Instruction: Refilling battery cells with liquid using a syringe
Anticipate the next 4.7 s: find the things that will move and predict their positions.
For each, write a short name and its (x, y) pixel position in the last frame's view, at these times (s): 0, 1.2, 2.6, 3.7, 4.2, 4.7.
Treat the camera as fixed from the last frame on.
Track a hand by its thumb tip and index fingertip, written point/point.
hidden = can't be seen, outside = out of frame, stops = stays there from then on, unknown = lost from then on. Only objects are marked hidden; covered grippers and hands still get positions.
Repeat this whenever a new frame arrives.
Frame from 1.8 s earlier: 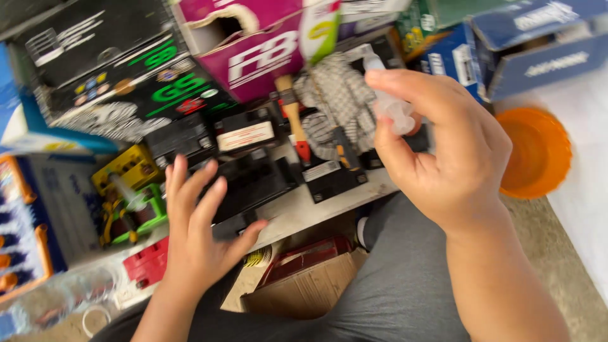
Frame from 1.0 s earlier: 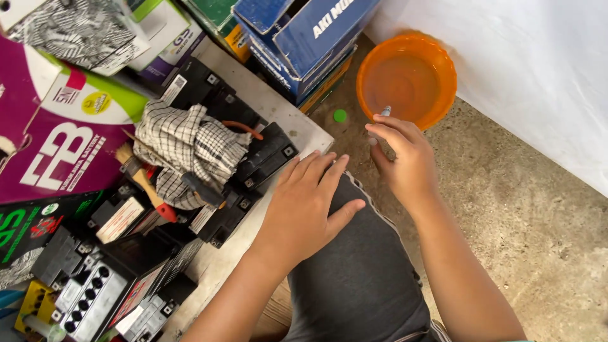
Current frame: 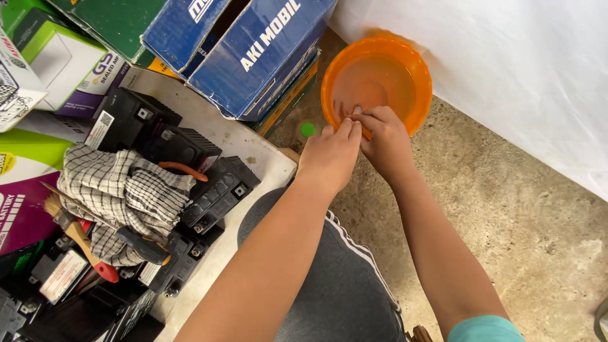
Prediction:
clear plastic syringe: (356, 114) (359, 109) (290, 180) outside outside outside
left hand: (341, 156)/(354, 126) (354, 153)/(357, 130) (261, 234)/(241, 185) outside outside outside
right hand: (355, 126)/(352, 118) (362, 122)/(360, 116) (290, 178)/(287, 167) outside outside outside

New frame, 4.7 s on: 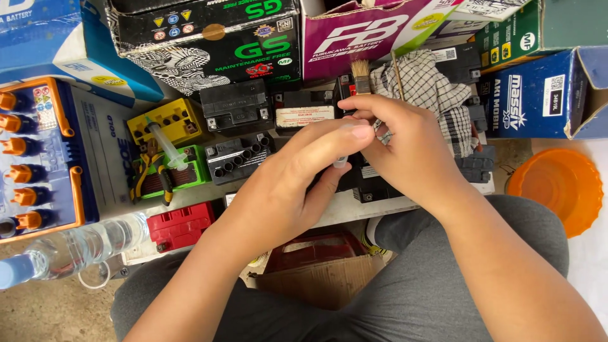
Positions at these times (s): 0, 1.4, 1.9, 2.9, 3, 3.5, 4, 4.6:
clear plastic syringe: (340, 161) (347, 165) (353, 169) (354, 172) (351, 167) (353, 151) (387, 133) (398, 126)
black battery with a row of open cells: (323, 173) (329, 170) (331, 170) (335, 170) (336, 170) (311, 171) (311, 172) (321, 184)
left hand: (336, 164)/(364, 131) (343, 170)/(359, 140) (347, 170)/(366, 143) (342, 173)/(371, 145) (342, 177)/(367, 139) (319, 208)/(309, 121) (319, 206)/(310, 136) (318, 217)/(317, 148)
right hand: (366, 134)/(339, 107) (351, 191)/(332, 119) (352, 192)/(332, 119) (341, 194)/(332, 117) (346, 205)/(341, 108) (349, 172)/(341, 109) (372, 150)/(372, 111) (388, 144)/(418, 65)

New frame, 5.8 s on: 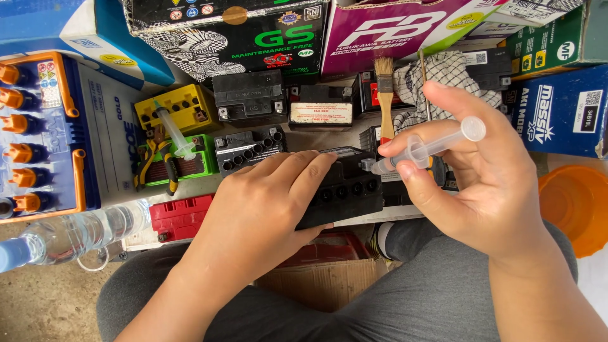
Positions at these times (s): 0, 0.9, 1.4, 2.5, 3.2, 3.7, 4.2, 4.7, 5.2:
clear plastic syringe: (421, 150) (408, 165) (385, 163) (370, 169) (396, 158) (428, 151) (422, 158) (426, 157) (419, 158)
black battery with a row of open cells: (329, 191) (320, 180) (321, 179) (319, 178) (320, 179) (333, 195) (329, 193) (332, 198) (323, 184)
left hand: (319, 225)/(329, 154) (327, 215)/(324, 143) (327, 216)/(325, 143) (312, 219)/(323, 135) (325, 213)/(322, 144) (311, 228)/(336, 163) (311, 228)/(330, 158) (309, 228)/(337, 166) (326, 215)/(323, 149)
right hand: (407, 165)/(429, 91) (392, 179)/(392, 150) (375, 174)/(372, 147) (374, 183)/(380, 153) (391, 171)/(423, 121) (419, 160)/(476, 105) (412, 169)/(456, 122) (417, 168)/(467, 124) (410, 168)/(454, 121)

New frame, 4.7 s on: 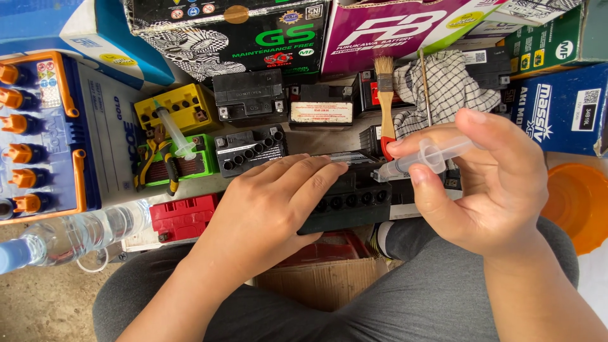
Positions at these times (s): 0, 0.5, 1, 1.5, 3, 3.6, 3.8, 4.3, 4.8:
clear plastic syringe: (430, 157) (423, 158) (394, 164) (391, 166) (378, 177) (336, 183) (329, 185) (325, 190) (330, 188)
black battery with a row of open cells: (336, 198) (326, 185) (318, 182) (317, 181) (315, 182) (311, 186) (308, 187) (305, 190) (305, 190)
left hand: (313, 228)/(341, 166) (330, 215)/(326, 149) (324, 215)/(321, 147) (324, 214)/(321, 146) (326, 215)/(321, 146) (322, 220)/(318, 149) (321, 219)/(320, 150) (324, 224)/(322, 148) (319, 195)/(321, 182)
right hand: (421, 168)/(471, 124) (413, 168)/(459, 122) (391, 172)/(405, 131) (384, 182)/(402, 142) (378, 175)/(375, 163) (338, 190)/(331, 164) (330, 194)/(316, 171) (322, 201)/(302, 175) (330, 192)/(308, 168)

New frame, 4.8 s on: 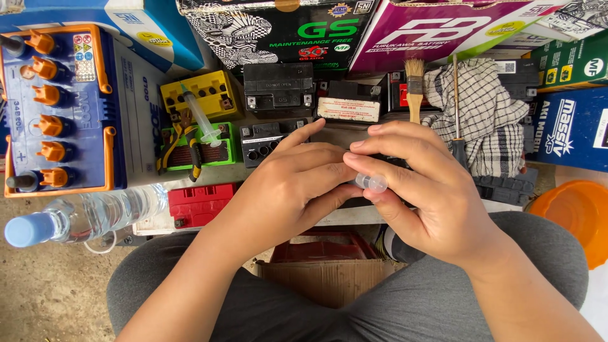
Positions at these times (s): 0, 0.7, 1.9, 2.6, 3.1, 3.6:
clear plastic syringe: (371, 181) (372, 185) (374, 184) (452, 149) (440, 168) (428, 170)
left hand: (357, 188)/(360, 175) (358, 183)/(347, 179) (351, 216)/(355, 139) (354, 214)/(358, 139) stops
right hand: (373, 185)/(350, 160) (374, 192)/(361, 177) (364, 196)/(357, 169) (435, 168)/(486, 96) (425, 184)/(508, 148) (423, 186)/(458, 159)

